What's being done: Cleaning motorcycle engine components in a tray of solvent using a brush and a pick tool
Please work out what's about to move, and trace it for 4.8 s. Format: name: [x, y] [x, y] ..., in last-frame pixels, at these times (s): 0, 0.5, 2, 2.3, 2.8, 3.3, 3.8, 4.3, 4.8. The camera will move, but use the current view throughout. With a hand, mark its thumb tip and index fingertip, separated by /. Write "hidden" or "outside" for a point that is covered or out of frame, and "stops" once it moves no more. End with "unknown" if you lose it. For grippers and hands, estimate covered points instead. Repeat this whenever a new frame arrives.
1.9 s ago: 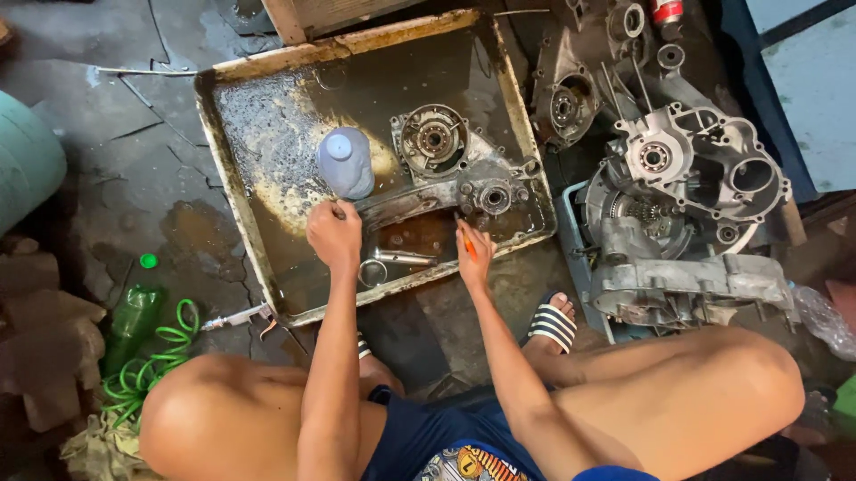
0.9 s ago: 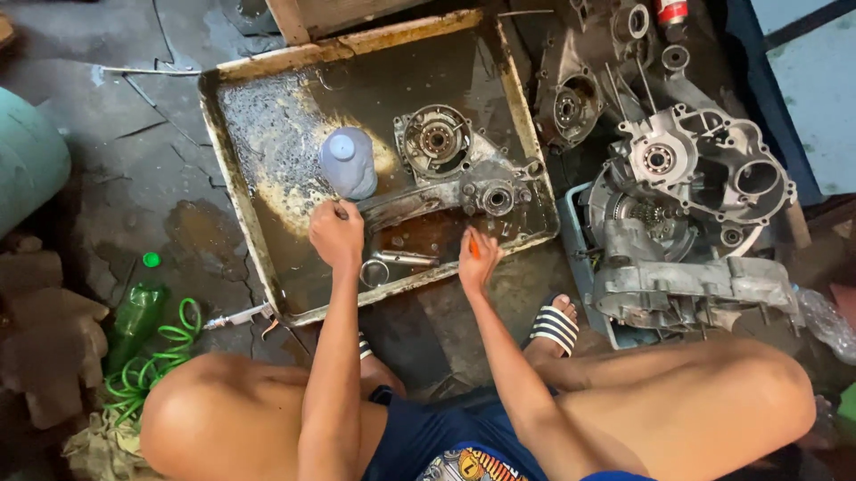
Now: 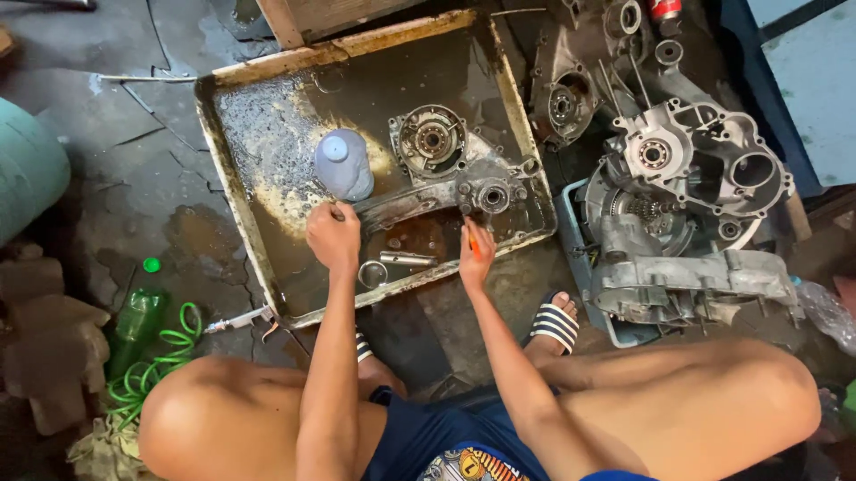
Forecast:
orange-handled cleaning brush: [471, 240] [476, 241] [471, 243] [463, 241] [465, 249] [451, 238] [447, 241] [455, 248] [461, 243]
right hand: [464, 228]/[465, 217] [468, 227]/[470, 222] [466, 231]/[468, 220] [456, 230]/[460, 217] [458, 240]/[460, 234] [440, 229]/[439, 221] [443, 236]/[441, 223] [445, 240]/[445, 230] [452, 233]/[454, 220]

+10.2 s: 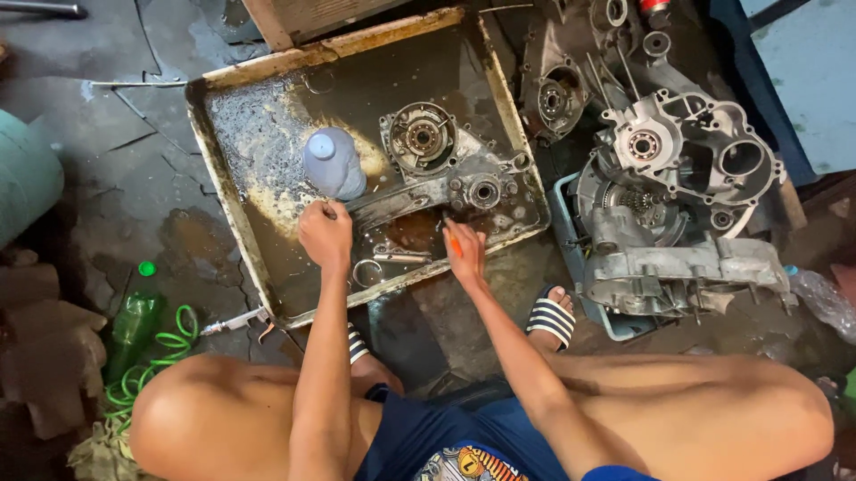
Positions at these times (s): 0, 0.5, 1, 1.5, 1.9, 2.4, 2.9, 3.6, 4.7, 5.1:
orange-handled cleaning brush: [453, 242] [469, 240] [454, 239] [466, 240] [472, 242] [450, 235] [450, 242] [445, 243] [432, 246] [441, 242]
right hand: [442, 231]/[445, 221] [458, 227]/[461, 216] [446, 231]/[447, 219] [457, 226]/[460, 216] [464, 231]/[466, 225] [438, 227]/[439, 217] [445, 234]/[443, 226] [438, 239]/[437, 225] [434, 238]/[430, 224] [442, 235]/[442, 221]

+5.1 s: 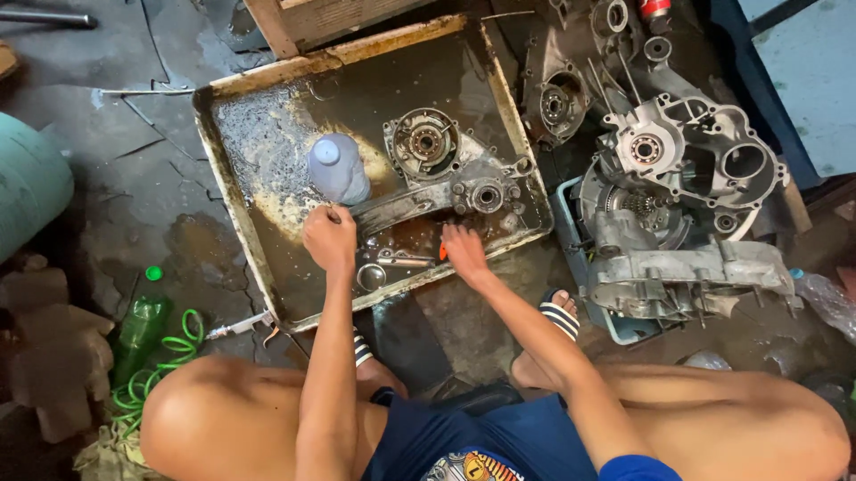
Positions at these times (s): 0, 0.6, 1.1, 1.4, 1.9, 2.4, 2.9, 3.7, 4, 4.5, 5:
orange-handled cleaning brush: [443, 247] [456, 252] [458, 252] [459, 245] [453, 248] [458, 247] [465, 250] [482, 256] [507, 251] [525, 240] [521, 239]
right hand: [444, 240]/[444, 227] [445, 245]/[445, 231] [447, 244]/[448, 230] [450, 233]/[453, 220] [443, 239]/[445, 223] [448, 241]/[451, 228] [454, 241]/[457, 226] [474, 243]/[480, 234] [501, 237]/[507, 229] [521, 225]/[516, 219] [525, 224]/[516, 216]

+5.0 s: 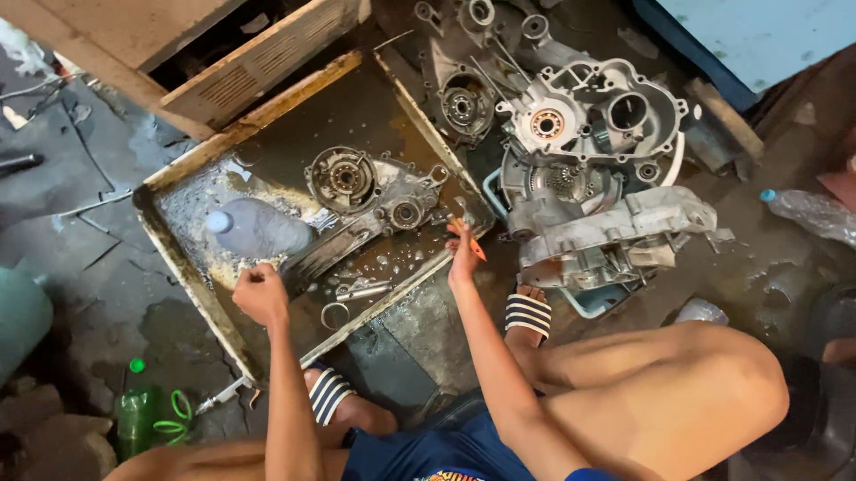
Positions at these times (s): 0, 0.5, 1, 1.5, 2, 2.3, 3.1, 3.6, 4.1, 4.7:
orange-handled cleaning brush: [469, 239] [461, 222] [467, 216] [464, 227] [446, 263] [472, 240] [470, 209] stops
right hand: [467, 224]/[459, 219] [471, 214]/[460, 210] [463, 204]/[461, 202] [455, 219]/[459, 213] [432, 253]/[432, 253] [469, 224]/[464, 222] [462, 197]/[448, 204] [468, 201]/[453, 209] stops

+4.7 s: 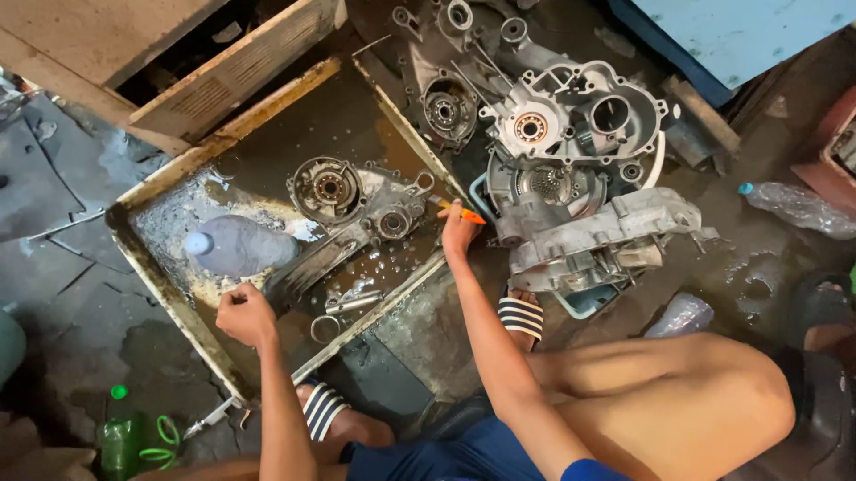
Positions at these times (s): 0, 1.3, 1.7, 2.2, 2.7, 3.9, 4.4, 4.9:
orange-handled cleaning brush: [461, 212] [355, 250] [334, 276] [347, 281] [351, 271] [346, 281] [329, 281] [320, 276]
right hand: [457, 203]/[440, 214] [346, 243]/[351, 262] [325, 269]/[336, 283] [330, 272]/[328, 285] [342, 264]/[334, 278] [337, 279]/[333, 289] [321, 276]/[314, 292] [308, 274]/[310, 295]

